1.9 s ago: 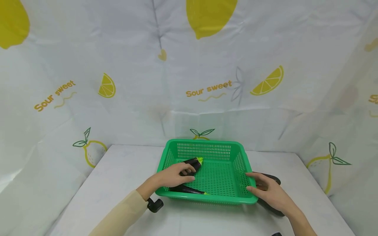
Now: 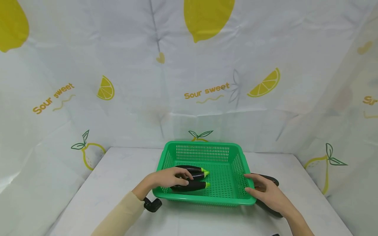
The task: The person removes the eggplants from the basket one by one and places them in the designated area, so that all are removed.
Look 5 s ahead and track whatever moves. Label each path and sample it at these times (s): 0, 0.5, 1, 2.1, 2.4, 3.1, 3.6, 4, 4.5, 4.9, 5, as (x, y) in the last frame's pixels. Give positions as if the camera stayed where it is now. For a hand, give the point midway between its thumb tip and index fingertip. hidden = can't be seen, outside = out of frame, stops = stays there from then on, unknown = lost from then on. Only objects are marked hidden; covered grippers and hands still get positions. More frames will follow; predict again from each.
dark purple eggplant: (190, 186) (188, 178) (179, 169) (151, 157) (145, 156) (136, 162) (141, 170) (147, 173) (150, 175) (152, 172) (152, 172)
left hand: (195, 182) (191, 175) (179, 168) (150, 155) (143, 154) (134, 160) (139, 167) (146, 170) stops

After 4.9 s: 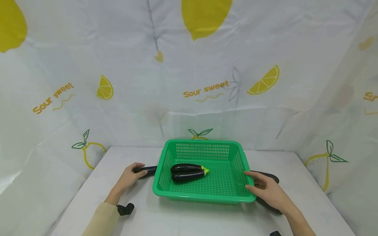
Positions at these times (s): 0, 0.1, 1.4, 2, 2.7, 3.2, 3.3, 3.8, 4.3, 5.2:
left hand: (149, 169) (149, 169) (158, 157) (176, 159) (191, 171) (194, 175) (194, 175) (193, 176) (194, 179) (187, 170)

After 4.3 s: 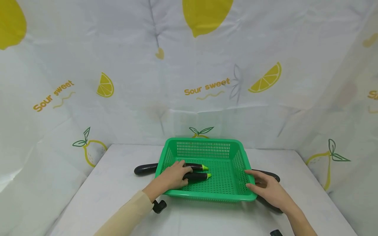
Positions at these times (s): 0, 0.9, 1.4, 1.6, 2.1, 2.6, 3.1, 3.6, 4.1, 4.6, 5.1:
dark purple eggplant: (193, 177) (188, 168) (178, 165) (173, 163) (160, 161) (142, 157) (134, 159) (136, 168) (141, 172) (145, 176) (147, 177)
left hand: (194, 177) (187, 168) (174, 163) (168, 162) (154, 159) (135, 156) (128, 158) (130, 166) (137, 171) (144, 175) (145, 175)

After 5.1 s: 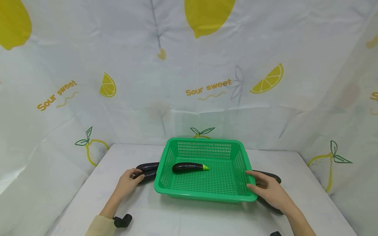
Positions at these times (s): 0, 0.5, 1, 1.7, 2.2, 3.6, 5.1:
dark purple eggplant: (190, 167) (190, 167) (190, 167) (190, 167) (190, 167) (192, 167) (174, 150)
left hand: (146, 175) (142, 169) (149, 160) (174, 158) (188, 156) (194, 169) (174, 152)

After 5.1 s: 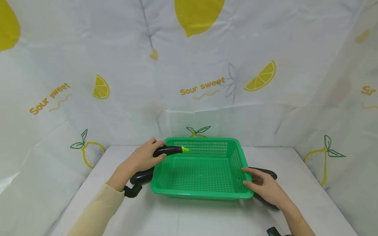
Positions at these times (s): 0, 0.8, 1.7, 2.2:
dark purple eggplant: (170, 150) (137, 160) (141, 177) (147, 182)
left hand: (170, 152) (137, 163) (140, 178) (151, 184)

